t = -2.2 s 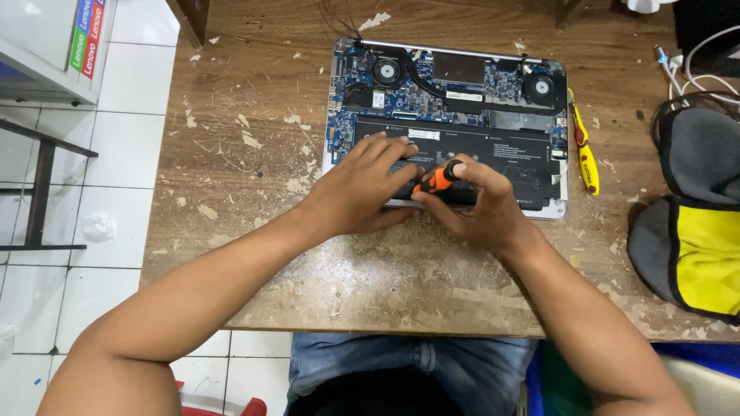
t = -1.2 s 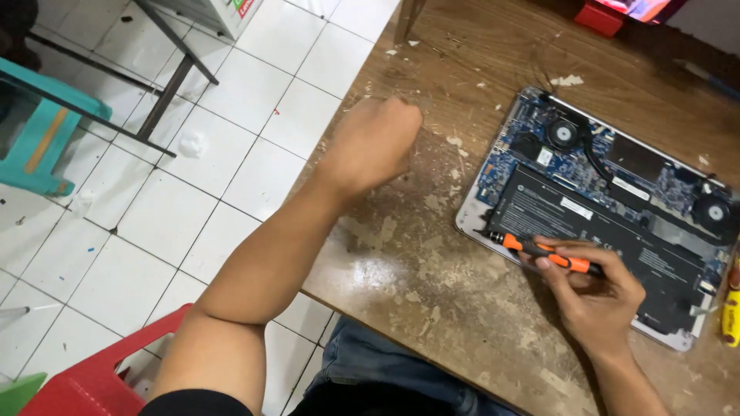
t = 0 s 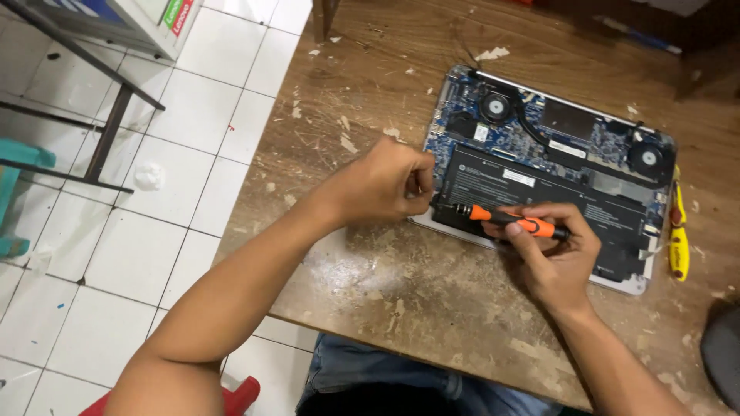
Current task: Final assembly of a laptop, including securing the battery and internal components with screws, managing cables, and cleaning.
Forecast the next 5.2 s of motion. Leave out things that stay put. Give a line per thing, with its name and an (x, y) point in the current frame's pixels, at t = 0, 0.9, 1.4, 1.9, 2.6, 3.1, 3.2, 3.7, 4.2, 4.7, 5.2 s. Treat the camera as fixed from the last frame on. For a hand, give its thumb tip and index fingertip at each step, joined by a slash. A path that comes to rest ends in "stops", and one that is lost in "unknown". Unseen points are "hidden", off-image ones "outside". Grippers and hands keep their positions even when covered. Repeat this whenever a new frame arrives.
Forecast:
orange and black screwdriver: (504, 220) (526, 215) (525, 214) (529, 214) (528, 215) (532, 212) (531, 210) (532, 210) (532, 213) (532, 220) (535, 220)
left hand: (426, 202)/(427, 196) (458, 199)/(468, 196) (462, 205)/(477, 196) (467, 205)/(480, 196) (467, 213)/(481, 198) (474, 213)/(481, 185) (474, 217)/(483, 185) (469, 209)/(478, 175) (463, 207)/(480, 178) (465, 214)/(491, 197) (464, 214)/(492, 195)
right hand: (511, 225)/(527, 212) (530, 218)/(545, 212) (530, 216)/(542, 210) (533, 216)/(547, 211) (530, 216)/(545, 209) (540, 213)/(554, 207) (540, 212)/(556, 207) (542, 211)/(557, 206) (536, 213)/(554, 211) (533, 222)/(552, 221) (536, 220)/(554, 219)

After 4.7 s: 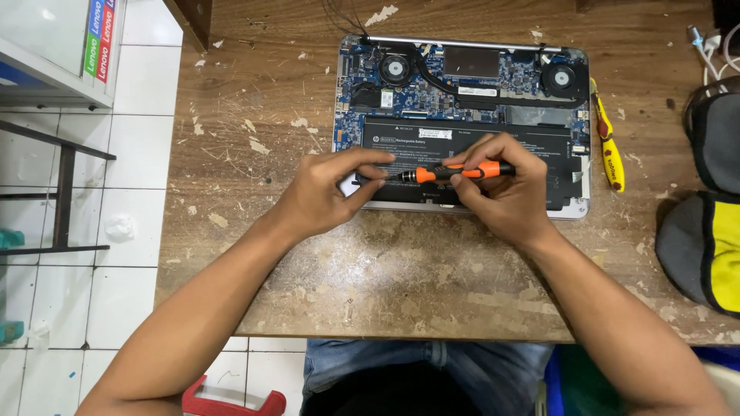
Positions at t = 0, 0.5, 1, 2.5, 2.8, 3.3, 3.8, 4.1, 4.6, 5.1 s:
orange and black screwdriver: (451, 172) (452, 172) (455, 167) (621, 195) (609, 193) (603, 195) (590, 199) (597, 197) (588, 197) (605, 190)
left hand: (381, 184)/(395, 161) (381, 184)/(396, 158) (381, 184)/(398, 161) (524, 219)/(524, 208) stops
right hand: (453, 174)/(468, 168) (454, 171)/(469, 165) (455, 169)/(472, 146) (601, 207)/(690, 176) (588, 203)/(669, 171) (582, 203)/(646, 173) (564, 209)/(623, 195) (567, 207)/(621, 180) (558, 206)/(621, 184) (575, 203)/(636, 168)

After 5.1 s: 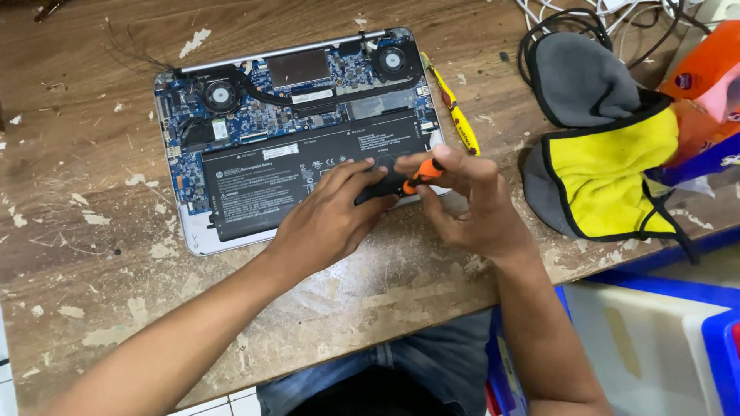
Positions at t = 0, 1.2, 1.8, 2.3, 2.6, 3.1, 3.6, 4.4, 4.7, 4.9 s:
orange and black screwdriver: (424, 173) (308, 221) (140, 241) (133, 241) (143, 250) (165, 245) (178, 240) (350, 145) (369, 104) (346, 75)
left hand: (383, 214)/(387, 205) (261, 278)/(258, 280) (108, 270)/(99, 260) (78, 272)/(86, 269) (79, 272)/(102, 261) (106, 260)/(128, 251) (123, 261)/(140, 251) (286, 202)/(262, 154) (300, 187)/(275, 132) (298, 195)/(272, 145)
right hand: (411, 190)/(434, 147) (307, 229)/(324, 191) (144, 243)/(145, 219) (138, 244)/(142, 223) (144, 256)/(162, 237) (165, 253)/(186, 234) (177, 246)/(195, 226) (353, 144)/(395, 99) (368, 102)/(417, 53) (347, 79)/(386, 21)

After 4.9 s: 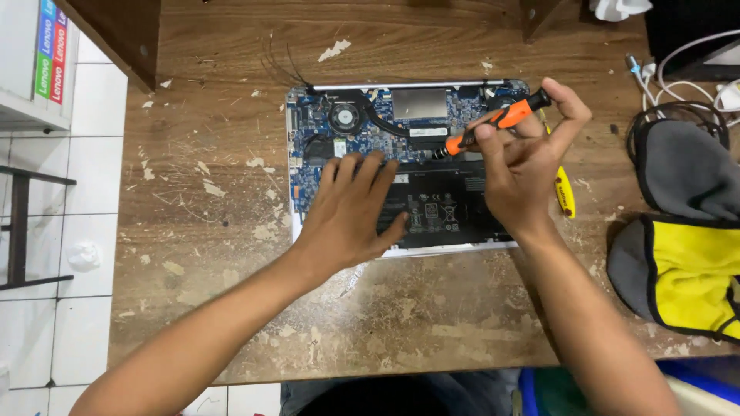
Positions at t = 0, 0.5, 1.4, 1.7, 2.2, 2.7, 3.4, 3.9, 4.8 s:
orange and black screwdriver: (491, 125) (464, 146) (444, 170) (438, 170) (423, 182) (428, 176) (422, 174) (424, 176) (428, 176)
open laptop with exposed internals: (410, 169) (414, 187) (402, 197) stops
left hand: (404, 217)/(393, 165) (401, 238)/(390, 186) (389, 250)/(389, 196) (390, 247)/(389, 194) (389, 246)/(388, 193) (390, 246)/(388, 192) (390, 245)/(388, 193) (391, 246)/(390, 193) (400, 299)/(399, 220)
right hand: (490, 128)/(553, 90) (463, 153)/(501, 116) (438, 179)/(468, 146) (431, 180)/(457, 148) (422, 197)/(434, 169) (412, 187)/(440, 157) (422, 191)/(430, 156) (416, 188)/(431, 159) (413, 188)/(438, 151)

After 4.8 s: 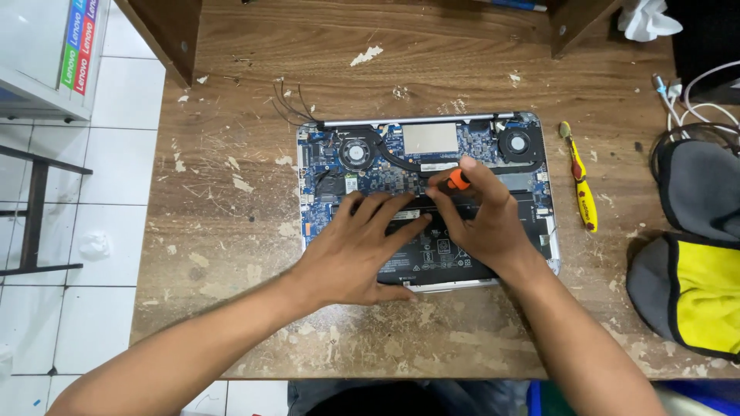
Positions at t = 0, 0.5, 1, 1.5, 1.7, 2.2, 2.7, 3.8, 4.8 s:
orange and black screwdriver: (453, 181) (450, 187) (459, 186) (454, 203) (448, 206) (434, 210) (425, 208) stops
left hand: (420, 301)/(422, 224) (416, 318)/(423, 228) (402, 300)/(425, 228) (396, 273)/(397, 224) (394, 273)/(395, 227) (388, 247)/(369, 227) (372, 234)/(364, 219) (275, 105)/(253, 82) (279, 106)/(238, 68)
right hand: (435, 193)/(466, 157) (430, 199)/(456, 163) (442, 200)/(479, 161) (439, 209)/(480, 203) (430, 211)/(471, 201) (422, 217)/(466, 191) (419, 214)/(443, 200) (422, 218)/(438, 204) (421, 218)/(435, 205)

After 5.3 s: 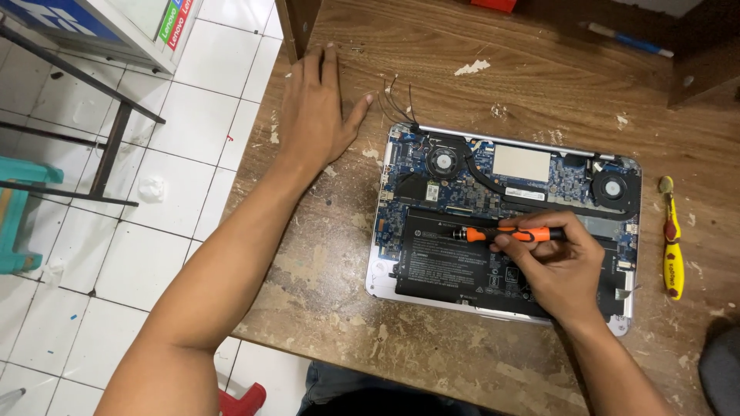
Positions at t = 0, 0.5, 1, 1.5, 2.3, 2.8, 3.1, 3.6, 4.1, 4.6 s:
orange and black screwdriver: (509, 233) (511, 238) (510, 215) (517, 215) (565, 215) (606, 219) (639, 219) (639, 224) (662, 233) (687, 250)
open laptop with exposed internals: (504, 226) (504, 226) (504, 226) (504, 226) (481, 218) (469, 218) (468, 218) (473, 212) stops
left hand: (372, 95)/(332, 46) (467, 248)/(464, 228) (466, 348)/(495, 301) (470, 322)/(499, 255) (431, 304)/(478, 234) (418, 303)/(466, 231) (437, 310)/(467, 233) (443, 311)/(489, 258) (441, 300)/(487, 248) (543, 330)/(572, 266)
right hand: (501, 240)/(521, 230) (500, 239)/(525, 236) (526, 220)/(523, 214) (522, 223)/(521, 207) (564, 219)/(561, 204) (605, 220)/(631, 189) (641, 212)/(699, 165) (638, 224)/(666, 179) (658, 232)/(711, 189) (655, 260)/(739, 212)

